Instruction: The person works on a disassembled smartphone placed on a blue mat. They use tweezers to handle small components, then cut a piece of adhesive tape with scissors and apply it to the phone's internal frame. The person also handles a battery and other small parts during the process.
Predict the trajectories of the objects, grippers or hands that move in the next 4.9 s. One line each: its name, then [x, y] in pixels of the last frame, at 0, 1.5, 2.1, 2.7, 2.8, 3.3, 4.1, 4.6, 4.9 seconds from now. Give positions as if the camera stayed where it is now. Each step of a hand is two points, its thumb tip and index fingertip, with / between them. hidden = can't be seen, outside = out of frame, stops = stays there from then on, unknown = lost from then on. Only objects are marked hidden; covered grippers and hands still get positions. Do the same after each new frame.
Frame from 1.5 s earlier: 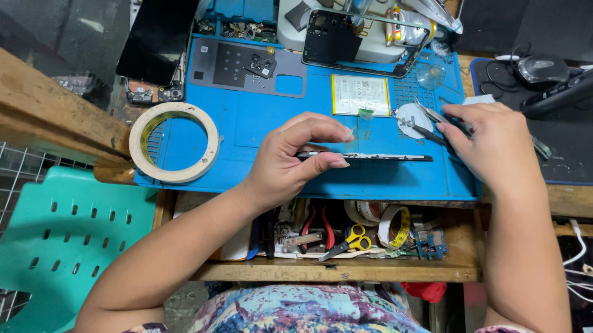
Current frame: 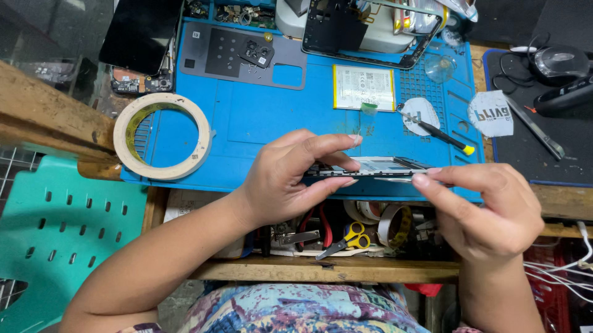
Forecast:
curved metal tweezers: [417, 182] [390, 180] stops
right hand: [431, 186]/[425, 178] [404, 187]/[396, 183] [405, 186]/[395, 182] [403, 184]/[394, 184] [403, 191]/[396, 187] [407, 183]/[397, 182] stops

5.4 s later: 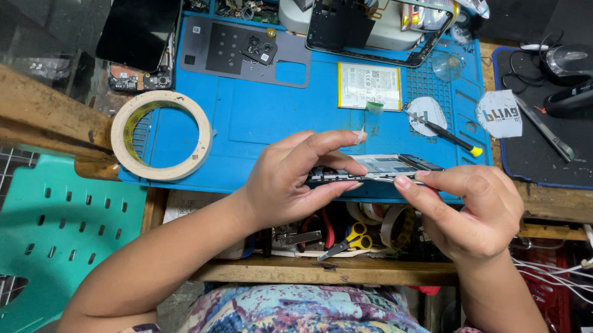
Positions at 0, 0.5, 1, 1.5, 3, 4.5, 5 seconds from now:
small strip of masking tape: [360, 135] [351, 120] [349, 118] [350, 116] [353, 119] [343, 107] [345, 108]
left hand: [354, 190]/[358, 138] [353, 187]/[349, 123] [353, 188]/[351, 119] [351, 189]/[349, 120] [353, 189]/[350, 125] [351, 183]/[341, 108] [350, 182]/[342, 109]
right hand: [410, 188]/[402, 184] [410, 185]/[403, 181] [412, 184]/[404, 182] [407, 186]/[401, 182] [408, 186]/[402, 184] [395, 179]/[393, 181] [410, 194]/[391, 177]

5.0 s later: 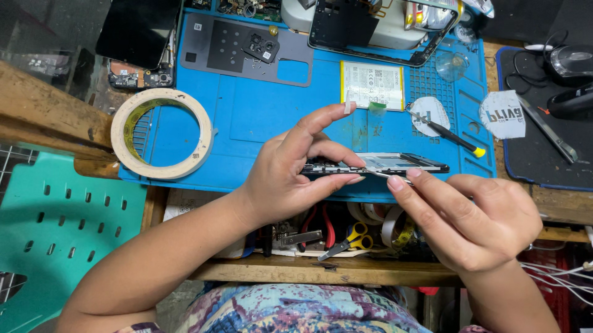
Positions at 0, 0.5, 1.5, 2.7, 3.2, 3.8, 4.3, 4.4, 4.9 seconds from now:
curved metal tweezers: [402, 179] [559, 109] [407, 183] [398, 180] [397, 179] [404, 178] [404, 176] [404, 176] [402, 181]
right hand: [414, 195]/[395, 178] [530, 140]/[542, 121] [397, 190]/[389, 185] [407, 179]/[404, 182] [403, 178]/[408, 181] [404, 188]/[389, 177] [408, 186]/[388, 175] [406, 187]/[386, 176] [405, 197]/[385, 181]

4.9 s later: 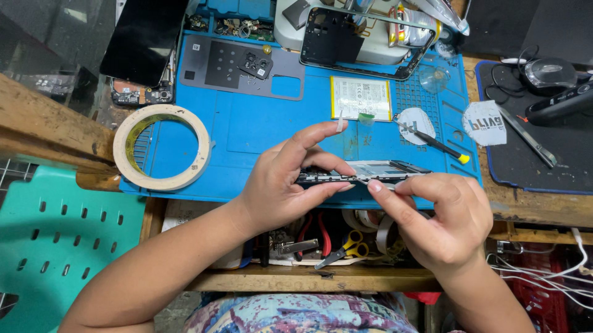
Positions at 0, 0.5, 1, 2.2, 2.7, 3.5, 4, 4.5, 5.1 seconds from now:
curved metal tweezers: [391, 187] [426, 184] [406, 179] [401, 184] [403, 182] [402, 180] [401, 183] [401, 183] [449, 161]
right hand: [395, 202]/[376, 186] [411, 185]/[403, 185] [390, 181]/[379, 178] [385, 187]/[374, 181] [389, 184]/[376, 182] [386, 184]/[376, 180] [384, 188]/[373, 182] [384, 186]/[373, 182] [451, 161]/[445, 157]

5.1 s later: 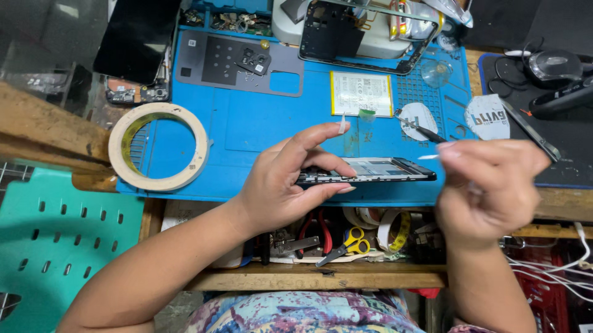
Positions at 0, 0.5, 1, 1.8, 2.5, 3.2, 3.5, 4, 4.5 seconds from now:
curved metal tweezers: [449, 155] [480, 119] [440, 114] [458, 122] [482, 132] stops
small strip of masking tape: [343, 125] [345, 125] [351, 129] [345, 127] [349, 146] [366, 182] [358, 178] stops
left hand: [345, 191]/[343, 126] [346, 188]/[346, 126] [347, 192]/[349, 131] [342, 191]/[343, 129] [344, 191]/[343, 147] [350, 194]/[348, 150] [347, 192]/[348, 164] [346, 191]/[347, 174] [346, 194]/[348, 179]
right hand: [452, 156]/[446, 152] [466, 120]/[471, 107] [444, 121]/[445, 118] [384, 134]/[389, 132] [357, 146]/[359, 133] [381, 190]/[382, 182] [373, 185]/[375, 178] [369, 184]/[368, 177] [368, 184]/[368, 178]

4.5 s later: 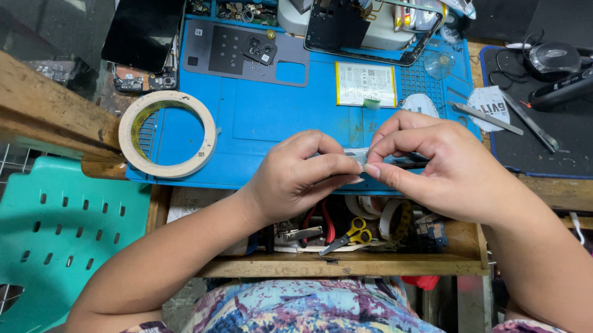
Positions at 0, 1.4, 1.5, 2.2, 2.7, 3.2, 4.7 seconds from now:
right hand: [375, 175]/[375, 168] [376, 174]/[382, 166] [375, 176]/[383, 166] [386, 181]/[382, 163] [389, 184]/[372, 172] [386, 182]/[373, 170] [377, 177]/[373, 170]

